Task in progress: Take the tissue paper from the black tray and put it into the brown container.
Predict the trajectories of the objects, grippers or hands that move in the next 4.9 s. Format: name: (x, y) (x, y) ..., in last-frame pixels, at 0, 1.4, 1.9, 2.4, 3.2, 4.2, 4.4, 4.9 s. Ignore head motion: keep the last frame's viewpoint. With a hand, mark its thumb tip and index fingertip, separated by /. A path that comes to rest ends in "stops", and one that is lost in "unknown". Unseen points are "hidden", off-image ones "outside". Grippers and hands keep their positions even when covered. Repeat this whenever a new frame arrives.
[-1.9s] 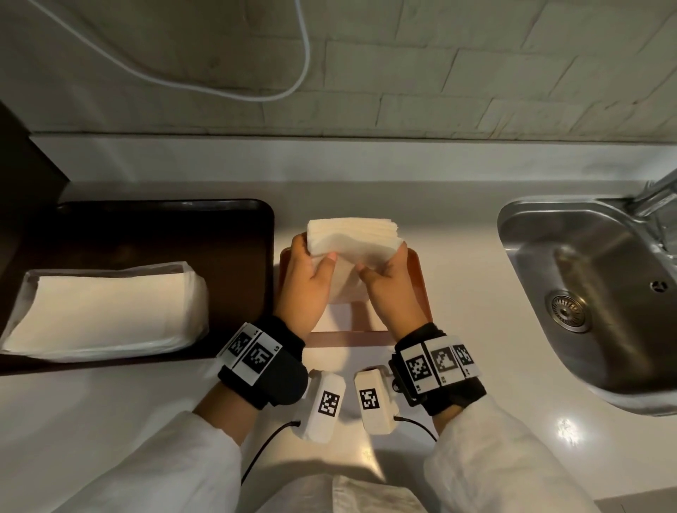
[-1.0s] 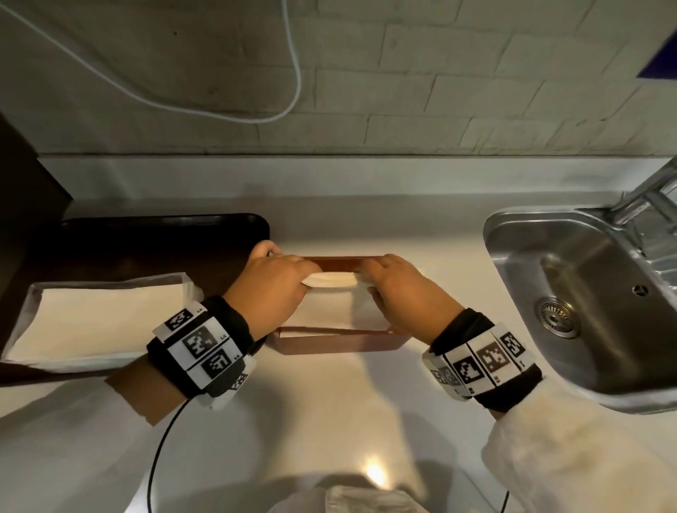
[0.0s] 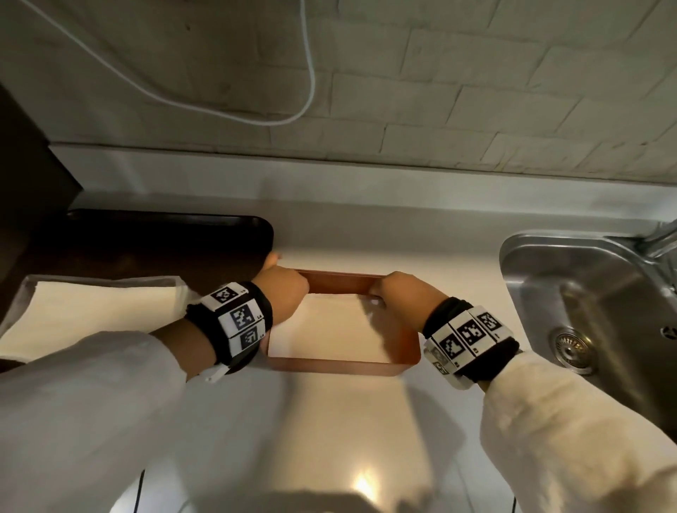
stack of white tissue papers: (332, 326) (300, 338) stops
stack of white tissue papers: (90, 314) (77, 322) (43, 312) (222, 236) (357, 281) (307, 262) (317, 272) (338, 308)
left hand: (289, 290)/(291, 305) (58, 361)/(11, 293) (57, 367)/(12, 291) (106, 285)/(102, 219) (343, 289)/(321, 249) (287, 254)/(295, 235) (282, 268)/(250, 231) (301, 306)/(325, 269)
right hand: (377, 308)/(376, 311) (71, 330)/(80, 293) (57, 306)/(47, 282) (232, 229)/(259, 184) (372, 294)/(377, 255) (349, 283)/(355, 255) (363, 282)/(360, 260) (378, 302)/(360, 281)

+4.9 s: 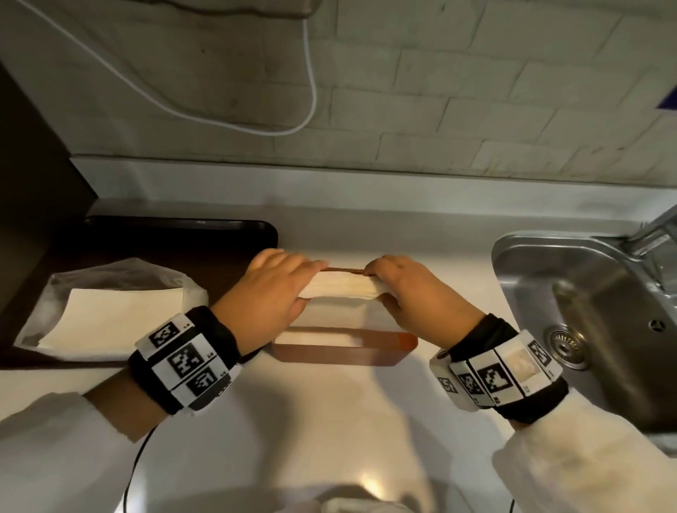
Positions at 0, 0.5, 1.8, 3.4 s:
stack of white tissue papers: (341, 296) (341, 315) (342, 312) hidden
left hand: (306, 296)/(328, 261) (308, 330)/(315, 299) (301, 288)/(301, 297) unknown
right hand: (377, 291)/(360, 272) (371, 324)/(358, 293) (384, 295)/(382, 300) unknown

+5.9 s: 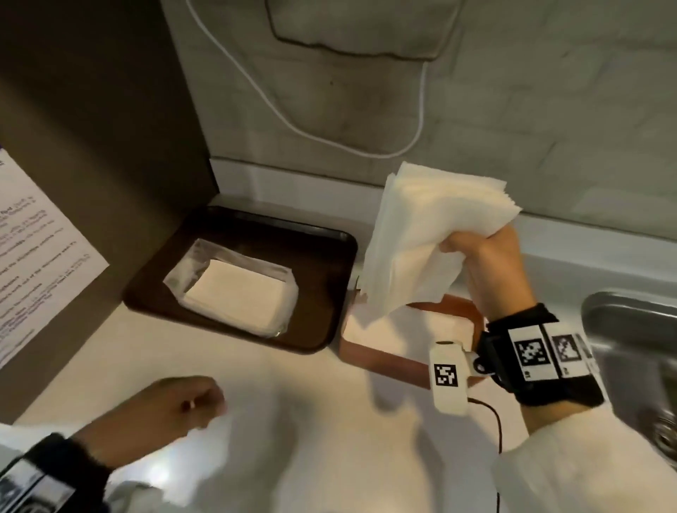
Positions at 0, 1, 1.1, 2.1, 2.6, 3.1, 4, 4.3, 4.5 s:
stack of white tissue papers: hidden (417, 275) (422, 274) (421, 258) (437, 262) (445, 269) stops

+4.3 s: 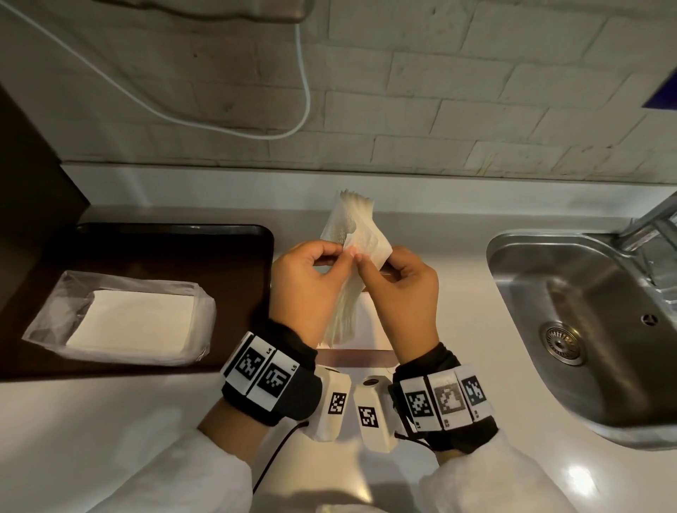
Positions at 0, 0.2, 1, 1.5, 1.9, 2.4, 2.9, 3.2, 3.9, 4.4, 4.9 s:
stack of white tissue papers: (353, 254) (352, 254) (351, 253) (342, 256) (338, 272) (343, 272) (314, 251) (346, 286) (345, 271) (342, 276) (338, 271)
left hand: (350, 248)/(348, 246) (353, 248)/(350, 238) (347, 261)/(342, 243) (366, 285)/(338, 246) (324, 278)/(310, 245) (320, 276)/(310, 238) (284, 248)/(281, 226) (323, 272)/(315, 206) (327, 259)/(329, 240) (320, 274)/(311, 234) (321, 262)/(304, 231)
right hand: (359, 253)/(361, 263) (359, 253)/(357, 259) (364, 255)/(359, 267) (364, 275)/(343, 246) (360, 266)/(395, 222) (351, 284)/(362, 247) (364, 288)/(363, 264) (384, 276)/(372, 268) (368, 257)/(400, 218) (363, 276)/(374, 239) (356, 270)/(366, 252)

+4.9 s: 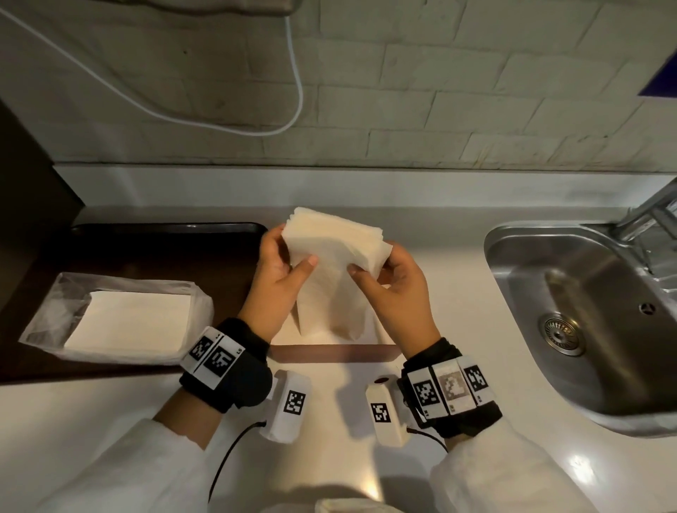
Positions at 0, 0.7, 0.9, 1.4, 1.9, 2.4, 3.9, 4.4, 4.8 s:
stack of white tissue papers: (333, 267) (346, 253) (346, 254) (345, 260) (350, 257) (341, 256) (342, 258) (341, 269) (341, 268)
left hand: (316, 258)/(299, 227) (354, 254)/(341, 238) (355, 256)/(339, 240) (361, 257)/(335, 243) (354, 251)/(336, 251) (369, 259)/(335, 236) (347, 262)/(330, 227) (319, 251)/(321, 217) (319, 275)/(304, 222)
right hand: (351, 265)/(361, 246) (349, 258)/(353, 242) (357, 256)/(353, 243) (351, 258)/(361, 264) (357, 252)/(374, 262) (368, 268)/(350, 248) (352, 273)/(336, 254) (357, 265)/(367, 234) (357, 289)/(363, 252)

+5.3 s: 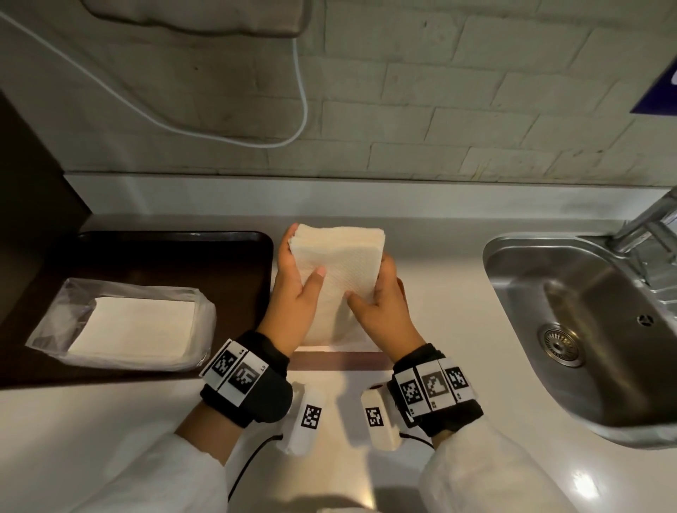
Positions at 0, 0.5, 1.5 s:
stack of white tissue papers: (337, 277) (339, 287) (337, 323)
left hand: (323, 268)/(299, 223) (314, 278)/(328, 226) (294, 318)/(315, 303)
right hand: (349, 292)/(361, 255) (373, 279)/(353, 263) (379, 323)/(358, 300)

